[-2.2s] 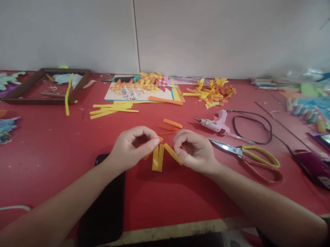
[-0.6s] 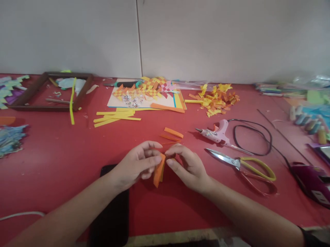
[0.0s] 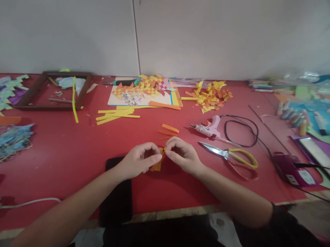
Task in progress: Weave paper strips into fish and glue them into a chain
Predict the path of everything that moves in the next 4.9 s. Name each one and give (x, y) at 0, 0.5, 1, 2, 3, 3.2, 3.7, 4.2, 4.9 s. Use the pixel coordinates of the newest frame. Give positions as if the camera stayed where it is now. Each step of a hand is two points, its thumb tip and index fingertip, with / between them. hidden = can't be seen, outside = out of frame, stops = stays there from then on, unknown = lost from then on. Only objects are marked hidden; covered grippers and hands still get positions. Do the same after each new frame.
pink hot glue gun: (209, 129) (209, 129) (209, 130) hidden (185, 149) (184, 149) (184, 149) (183, 149) (208, 124)
folded orange paper strip: (157, 159) (143, 143) (144, 137) stops
folded yellow paper strip: (155, 159) (155, 159) (155, 159) (155, 152) (147, 146) (147, 147) (147, 147) (146, 146) (150, 143)
left hand: (163, 155)/(158, 158) (145, 143)/(143, 138) (153, 148)/(146, 151) (156, 144)/(149, 141) (152, 144)/(147, 144) (151, 145)/(147, 145) (152, 145)/(147, 145) (152, 144)/(146, 145) (152, 141)/(147, 137)
right hand: (165, 152)/(167, 155) (178, 137)/(177, 139) (221, 124)/(206, 119) unknown

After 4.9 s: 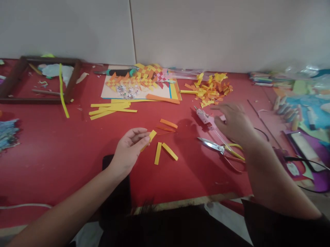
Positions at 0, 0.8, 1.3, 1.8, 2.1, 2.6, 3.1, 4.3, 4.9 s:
folded orange paper strip: (140, 137) (139, 138) (145, 137) (157, 144) (156, 145) (156, 152) stops
folded yellow paper strip: (147, 140) (168, 144) (170, 137) (168, 139) (168, 142) (172, 145) stops
left hand: (150, 138)/(144, 133) (150, 141)/(146, 137) (146, 135)/(142, 137) (159, 141)/(159, 135) (161, 143)/(161, 139) (162, 145)/(162, 140) (161, 145)/(163, 141) (163, 145)/(162, 144) (163, 145)/(163, 144)
right hand: (206, 118)/(204, 113) (168, 144)/(168, 143) (169, 138)/(167, 137) (169, 140)/(168, 138) (168, 141)/(167, 140) (166, 143)/(164, 142) (165, 143)/(166, 143) stops

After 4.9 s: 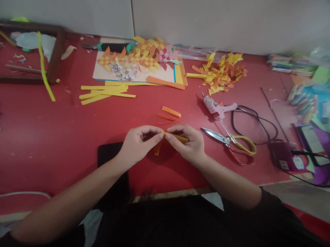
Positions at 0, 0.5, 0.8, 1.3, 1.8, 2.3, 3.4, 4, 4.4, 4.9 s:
folded orange paper strip: (157, 146) (158, 146) (159, 146) (160, 146) (161, 146) (162, 154) (175, 131) (171, 124) (168, 122) (178, 132)
folded yellow paper strip: (176, 137) (176, 138) (177, 138) (176, 139) (173, 141) (176, 144) (165, 149) (163, 143) (163, 142) (166, 149)
left hand: (165, 135)/(164, 134) (164, 136)/(163, 133) (165, 135)/(164, 136) (164, 138)/(163, 139) (164, 135)/(165, 138) (167, 143)/(170, 136) (164, 134)/(161, 131) (160, 129)/(156, 126) (158, 130)/(155, 124) (166, 139)/(162, 130)
right hand: (168, 135)/(169, 134) (167, 136)/(167, 136) (167, 136)/(167, 136) (167, 138)/(168, 141) (168, 136)/(171, 140) (170, 137)/(171, 140) (169, 136)/(167, 140) (161, 144)/(166, 149) (162, 142)/(167, 147) (166, 139)/(166, 138)

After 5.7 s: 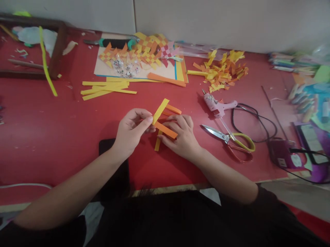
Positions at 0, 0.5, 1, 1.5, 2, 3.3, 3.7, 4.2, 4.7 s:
folded orange paper strip: (166, 130) (168, 138) (182, 127) (170, 117) (170, 119) (170, 119) (175, 124) (171, 120) (165, 124)
folded yellow paper strip: (160, 112) (164, 120) (177, 125) (156, 135) (155, 136) (161, 137) (164, 141) (162, 137) (153, 137)
folded yellow paper strip: (158, 141) (158, 141) (158, 141) (158, 141) (160, 135) (171, 136) (169, 138) (166, 132) (185, 124)
left hand: (154, 118)/(149, 117) (157, 124)/(159, 121) (162, 132)/(166, 129) (156, 122)/(154, 117) (157, 123)/(155, 118) (160, 129)/(162, 127) (164, 135)/(167, 131) (163, 130)/(164, 130) (157, 125)/(158, 120)
right hand: (161, 134)/(163, 127) (163, 135)/(162, 132) (171, 128)/(171, 128) (163, 134)/(164, 130) (162, 136)/(161, 135) (167, 133)/(176, 134) (167, 139)/(174, 137) (167, 133)/(168, 128) (191, 116)/(186, 113)

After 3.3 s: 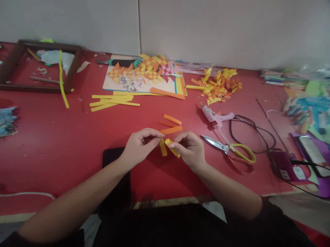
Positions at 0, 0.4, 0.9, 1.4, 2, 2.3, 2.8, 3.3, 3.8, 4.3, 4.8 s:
folded orange paper strip: (171, 130) (176, 134) (172, 131) (167, 134) (174, 152) (173, 153) (175, 152) (175, 152) (174, 150) stops
folded yellow paper strip: (163, 147) (166, 151) (164, 147) (155, 147) (154, 154) (154, 153) stops
folded yellow paper strip: (172, 147) (170, 148) (167, 143) (185, 136) (183, 135) (180, 141) (180, 138) (180, 136) (173, 144) (166, 150) (166, 148)
left hand: (161, 139)/(163, 137) (166, 145)/(168, 142) (164, 140)/(165, 140) (159, 135)/(159, 130) (165, 144)/(166, 138) (165, 144)/(166, 140) (167, 146)/(167, 138) (167, 145)/(168, 138) (166, 145)/(166, 137) stops
right hand: (168, 144)/(177, 144) (168, 149)/(175, 147) (168, 143)/(169, 139) (191, 127)/(186, 124) (185, 131)/(182, 128) (186, 133)/(180, 132) (188, 130)/(183, 127) (189, 129)/(184, 126) (185, 137)/(176, 132) (176, 141)/(168, 138) (172, 142)/(170, 135)

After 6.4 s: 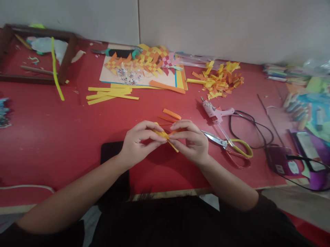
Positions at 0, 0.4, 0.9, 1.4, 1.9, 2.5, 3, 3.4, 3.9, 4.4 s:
folded orange paper strip: (174, 133) (174, 133) (174, 133) (174, 136) (169, 138) (168, 137) (167, 138) (166, 139) (167, 138) (169, 141)
folded yellow paper strip: (160, 134) (162, 136) (162, 136) (160, 133) (151, 146) hidden hidden hidden hidden hidden
folded yellow paper strip: (161, 130) (161, 128) (160, 129) (162, 130) (166, 140) (176, 126) (176, 126) (174, 126) (172, 126) (170, 134)
left hand: (165, 141)/(166, 143) (165, 142)/(167, 144) (166, 141)/(167, 144) (165, 142)/(165, 143) (164, 134)/(161, 130) (163, 132)/(161, 128) stops
right hand: (171, 139)/(168, 139) (171, 140)/(168, 140) (171, 140)/(167, 140) (170, 140)/(167, 138) (176, 130)/(176, 131) (187, 121)/(190, 118) (187, 120)/(190, 119) (185, 121)/(187, 120) (182, 121)/(185, 120) (175, 128)/(178, 123)

